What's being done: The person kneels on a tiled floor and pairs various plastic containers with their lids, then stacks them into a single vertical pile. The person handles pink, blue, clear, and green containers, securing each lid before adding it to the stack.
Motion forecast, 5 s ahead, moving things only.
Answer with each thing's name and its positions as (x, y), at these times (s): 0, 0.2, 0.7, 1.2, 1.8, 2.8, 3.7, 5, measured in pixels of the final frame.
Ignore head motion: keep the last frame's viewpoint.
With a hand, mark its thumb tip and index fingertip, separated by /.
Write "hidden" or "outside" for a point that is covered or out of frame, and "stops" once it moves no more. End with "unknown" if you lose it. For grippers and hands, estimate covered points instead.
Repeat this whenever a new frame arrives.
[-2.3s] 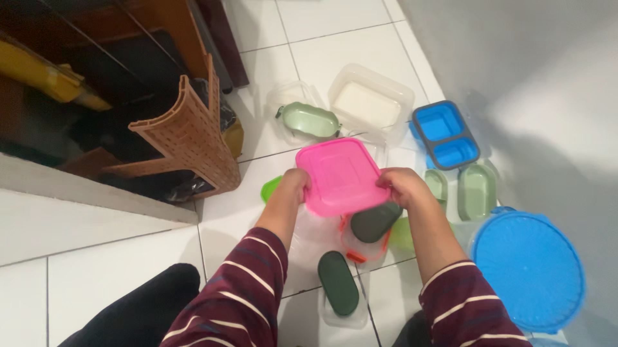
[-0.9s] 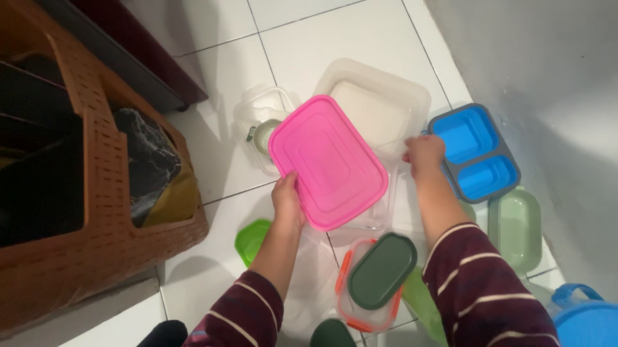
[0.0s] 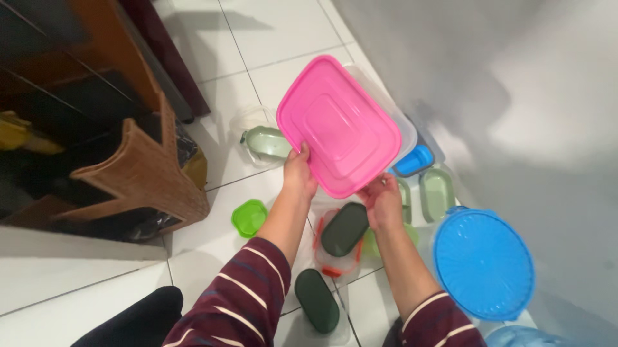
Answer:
pink rectangular lid: (338, 126) (343, 134) (342, 141) (354, 141) (375, 155) (399, 175) (413, 203) (499, 226)
large translucent rectangular container: (384, 111) (408, 136) (424, 156) (386, 220) (386, 231) hidden (435, 140) (477, 260)
left hand: (304, 143)/(309, 136) (308, 148)/(309, 142) (303, 157)/(295, 143) (322, 157)/(306, 151) (355, 165)/(341, 153) (374, 185)/(361, 152) (407, 157)/(396, 132) (447, 207)/(441, 191)
right hand: (373, 176)/(374, 173) (378, 187)/(378, 185) (390, 204)/(384, 203) (397, 208)/(383, 207) (376, 212)/(374, 198) (430, 178)/(425, 167) (450, 191)/(444, 175) (548, 271)/(527, 262)

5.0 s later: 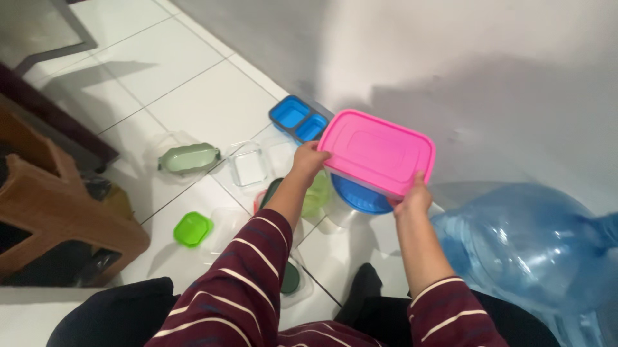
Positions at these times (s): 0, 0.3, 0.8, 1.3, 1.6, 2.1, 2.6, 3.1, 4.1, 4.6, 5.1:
pink rectangular lid: (377, 152) (381, 160) (379, 152) (384, 135) (393, 138) (387, 134) (370, 120) (373, 123) (380, 121) (379, 138) (379, 138)
large translucent rectangular container: (365, 183) (369, 191) hidden hidden hidden hidden hidden hidden (364, 147) (362, 153) (362, 153)
left hand: (331, 152)/(327, 143) (335, 154)/(328, 150) (339, 147)/(334, 151) (344, 134)/(343, 136) (355, 135)/(352, 136) (348, 131)/(349, 131) (332, 118)/(332, 120) (340, 120)/(332, 118) (337, 122)/(322, 128) (285, 141)/(283, 142) (202, 180)/(207, 178)
right hand: (422, 171)/(411, 173) (419, 186)/(409, 190) (413, 175)/(396, 180) (419, 160)/(406, 166) (425, 164)/(413, 167) (418, 161)/(405, 165) (400, 144)/(388, 150) (403, 150)/(394, 155) (412, 146)/(405, 159) (354, 151)/(359, 168) (286, 178)/(290, 182)

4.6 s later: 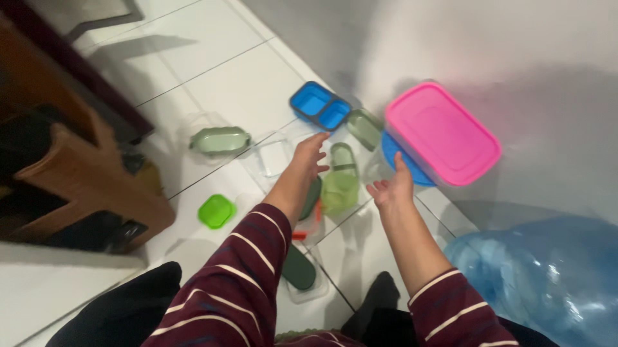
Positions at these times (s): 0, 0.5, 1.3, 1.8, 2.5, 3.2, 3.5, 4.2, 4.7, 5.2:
blue two-compartment lunch box: (321, 106) (321, 106) (321, 106) (318, 113) (288, 93) (229, 148) (214, 173) (213, 166) stops
light green oval container with dark clips: (220, 141) (220, 141) (220, 141) (220, 141) (220, 141) (220, 141) (220, 141) (219, 135) (221, 123) (252, 103)
left hand: (327, 134)/(322, 134) (237, 164)/(240, 162) (281, 127)/(281, 129) (296, 112)/(288, 121) (279, 103)/(262, 104) (225, 174)/(203, 155) (206, 194)/(189, 175) (206, 192)/(200, 175) (212, 190)/(204, 174) (212, 190)/(203, 176)
right hand: (399, 153)/(398, 171) (322, 173)/(324, 177) (327, 137)/(326, 138) (337, 133)/(342, 137) (309, 116)/(314, 115) (275, 153)/(273, 157) (255, 152)/(259, 151) (246, 141)/(244, 144) (250, 133)/(249, 135) (277, 125)/(273, 121)

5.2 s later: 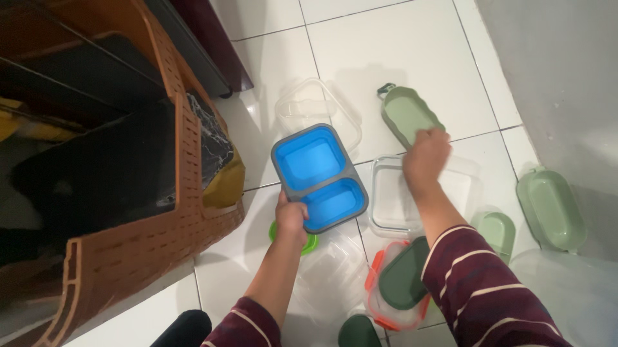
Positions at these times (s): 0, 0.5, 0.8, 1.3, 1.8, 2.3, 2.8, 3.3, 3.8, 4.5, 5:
blue two-compartment lunch box: (319, 178) (304, 175) (296, 178) (323, 177) (369, 225) (451, 280) (455, 297) (465, 315) (476, 331) (466, 307) (487, 329)
light green oval container with dark clips: (412, 118) (400, 128) stops
clear clip lid with YKK logo: (318, 114) (318, 114) (314, 118) (377, 144) outside outside outside outside outside outside outside
left hand: (305, 212)/(295, 180) (291, 208)/(279, 177) (285, 211)/(271, 182) (307, 210)/(293, 171) (377, 244)/(356, 194) (405, 285)/(405, 244) (387, 278)/(412, 262) (390, 294)/(416, 270) outside/(412, 267) (390, 240)/(388, 230) (450, 291)/(433, 266)
right hand: (420, 149)/(417, 140) (344, 125)/(366, 104) (342, 128)/(351, 122) (406, 128)/(408, 126) (415, 254)/(428, 227) (524, 275)/(564, 246) (508, 301)/(511, 269) (516, 322)/(515, 275) (512, 330)/(490, 282) outside/(497, 291) outside/(495, 296)

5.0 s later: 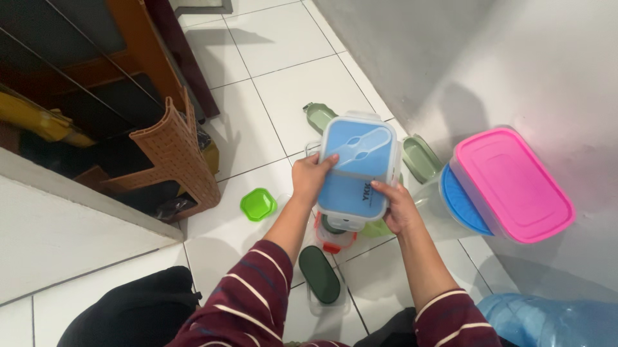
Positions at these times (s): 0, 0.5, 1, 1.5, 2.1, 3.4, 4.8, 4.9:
blue two-compartment lunch box: (355, 169) (350, 172) (344, 189) (348, 188) (356, 164) (362, 154) (504, 148) (512, 153)
clear clip lid with YKK logo: (355, 169) (349, 172) (344, 189) (348, 188) (355, 164) (361, 153) (500, 146) (507, 151)
left hand: (336, 157)/(332, 157) (354, 155)/(340, 114) (347, 169)/(336, 136) (347, 162)/(342, 138) (332, 160)/(325, 156) (339, 140)/(353, 150) (473, 141)/(449, 121) (484, 146)/(461, 124)
right hand: (374, 184)/(370, 171) (368, 188)/(368, 166) (365, 203)/(364, 180) (372, 200)/(372, 172) (383, 174)/(385, 150) (376, 208)/(388, 149) (534, 180)/(532, 171) (542, 185)/(541, 178)

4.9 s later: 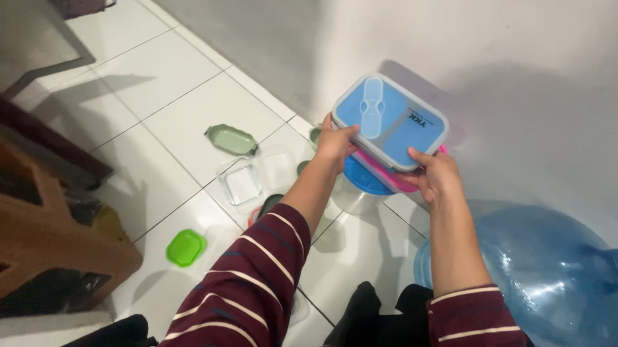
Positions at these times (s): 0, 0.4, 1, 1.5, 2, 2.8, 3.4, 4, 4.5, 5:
blue two-compartment lunch box: (390, 123) (395, 128) (396, 128) (401, 138) stops
clear clip lid with YKK logo: (390, 121) (395, 126) (395, 126) (404, 125) stops
clear glass rectangular container: (239, 181) (239, 181) (239, 181) (239, 181) (239, 181) (239, 181) (237, 185) (239, 185) (232, 197) (213, 208)
left hand: (358, 127)/(337, 110) (368, 130)/(346, 117) (369, 132)/(353, 115) (351, 137)/(336, 124) (241, 160)/(237, 153) (239, 216)/(238, 213) (229, 205)/(219, 202) (240, 209)/(232, 210) (228, 214)/(228, 213) (214, 229)/(217, 221)
right hand: (411, 149)/(413, 141) (419, 151)/(421, 149) (423, 153)/(425, 150) (424, 143)/(457, 137) (304, 163)/(315, 148) (257, 222)/(263, 215) (259, 192)/(266, 187) (254, 198)/(263, 189) (252, 200)/(257, 195) (279, 250)/(277, 244)

